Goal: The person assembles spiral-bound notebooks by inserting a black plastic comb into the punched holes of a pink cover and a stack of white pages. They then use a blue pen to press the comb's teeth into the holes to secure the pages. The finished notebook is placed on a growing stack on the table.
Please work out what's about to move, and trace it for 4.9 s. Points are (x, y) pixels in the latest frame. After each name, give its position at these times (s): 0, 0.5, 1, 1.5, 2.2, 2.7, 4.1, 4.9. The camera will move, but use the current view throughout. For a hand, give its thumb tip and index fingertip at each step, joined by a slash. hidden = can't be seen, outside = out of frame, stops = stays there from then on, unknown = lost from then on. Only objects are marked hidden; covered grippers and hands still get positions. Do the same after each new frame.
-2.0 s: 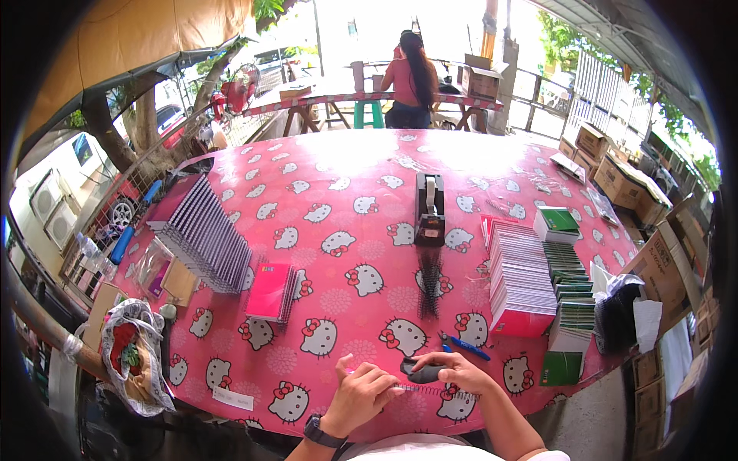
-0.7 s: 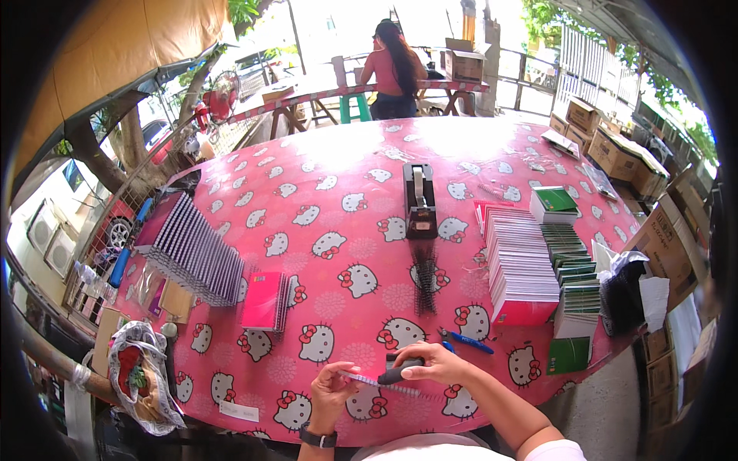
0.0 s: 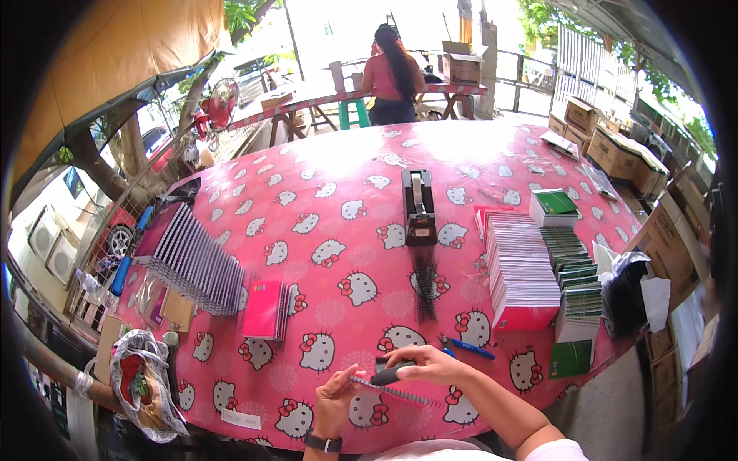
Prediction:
pink spiral notebook: (390, 391) (399, 371) (398, 366) (395, 367) (393, 377) (398, 377) (262, 302) (262, 306)
pink spiral notebook: hidden hidden hidden hidden hidden hidden (523, 318) (374, 391)
black ridged coil tool: (392, 371) (401, 342) stops
left hand: (360, 384)/(356, 364) (373, 368)/(373, 350) (380, 358)/(381, 345) (380, 358)/(380, 348) (382, 365)/(383, 356) (382, 369)/(381, 363) (285, 322)/(268, 304) (364, 397)/(353, 377)
right hand: (396, 375)/(387, 368) (392, 373)/(391, 346) (390, 360)/(390, 346) (391, 359)/(393, 346) (393, 366)/(392, 351) (385, 375)/(391, 361) (533, 307)/(536, 291) (411, 395)/(413, 386)

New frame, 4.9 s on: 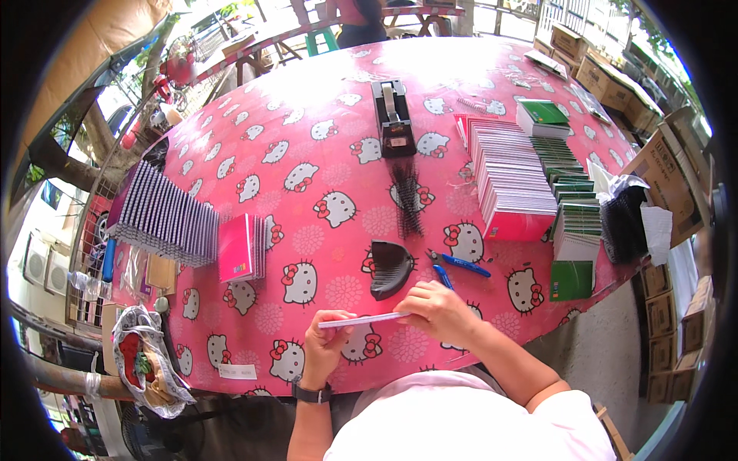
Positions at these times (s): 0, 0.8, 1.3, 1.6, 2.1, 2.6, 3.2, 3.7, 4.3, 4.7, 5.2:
pink spiral notebook: (363, 322) (356, 314) (358, 308) (358, 308) (358, 308) (360, 307) (360, 311) (361, 310) (361, 312) (362, 310) (344, 304)
black spiral coil: hidden (430, 204) (434, 291) (433, 285) (434, 291) (435, 295) (434, 296) (442, 295) (430, 298) (433, 298) (401, 263)
bundle of black spiral coils: (406, 198) (425, 202) stops
left hand: (354, 330)/(340, 308) (374, 320)/(383, 304) (383, 308)/(385, 296) (385, 306)/(385, 296) (386, 307)/(385, 296) (387, 307)/(386, 297) (395, 310)/(390, 301) (394, 309)/(390, 301) (400, 311)/(392, 301) (401, 307)/(394, 298) (376, 288)/(368, 284)
right hand: (403, 322)/(403, 312) (435, 205)/(431, 192) (431, 291)/(416, 283) (417, 293)/(412, 285) (420, 301)/(413, 293) (416, 303)/(404, 291) (411, 308)/(407, 293) (409, 304)/(408, 295) (410, 312)/(406, 298) (411, 306)/(408, 290) (451, 301)/(471, 257)

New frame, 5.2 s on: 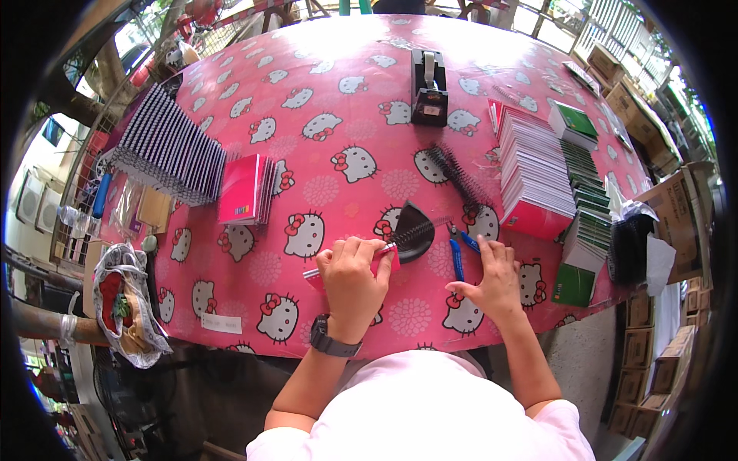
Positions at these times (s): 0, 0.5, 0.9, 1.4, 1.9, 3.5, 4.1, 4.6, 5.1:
pink spiral notebook: (352, 264) (354, 269) (352, 272) (353, 271) (364, 291) (366, 282) (370, 283) (376, 278) (379, 275)
black ridged coil tool: (413, 232) (413, 232) (413, 232) (413, 232) (413, 232) (424, 262) (415, 259) (405, 254) (390, 255)
blue-handled cutters: (464, 249) (437, 274) (420, 269) (483, 253) (497, 280) stops
black spiral coil: (420, 230) (423, 232) (418, 229) (420, 237) (436, 270) (418, 282) (419, 285) (418, 292) (402, 280)
left hand: (389, 252)/(381, 247) (393, 254)/(384, 248) (388, 257)/(384, 250) (390, 257)/(381, 248) (406, 285)/(398, 273) (391, 284)/(378, 274) (392, 288)/(373, 252) (383, 281)/(320, 227) (380, 281)/(349, 262)
right hand: (457, 280)/(484, 240) (438, 290)/(449, 262) (421, 285)/(430, 255) (469, 269)/(484, 247) (446, 256)/(453, 249) (441, 269)/(417, 266) (431, 265)/(408, 259) (434, 254)/(403, 251) (395, 263)/(386, 256)

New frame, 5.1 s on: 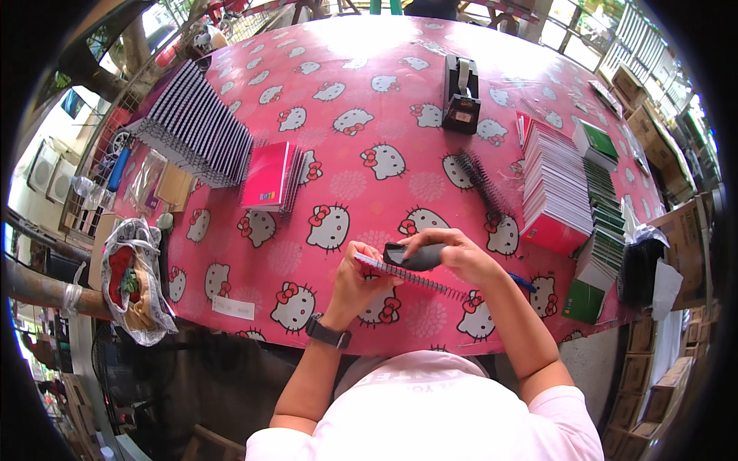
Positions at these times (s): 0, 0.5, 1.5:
pink spiral notebook: (399, 274) (399, 272) (429, 148)
black ridged coil tool: (415, 255) (403, 245) hidden
black spiral coil: (421, 281) (413, 276) (425, 129)
left hand: (400, 280)/(371, 259) (402, 279)/(373, 258) (429, 143)/(394, 136)
right hand: (419, 263)/(408, 255) (400, 263)/(402, 242) (379, 235)/(386, 213)

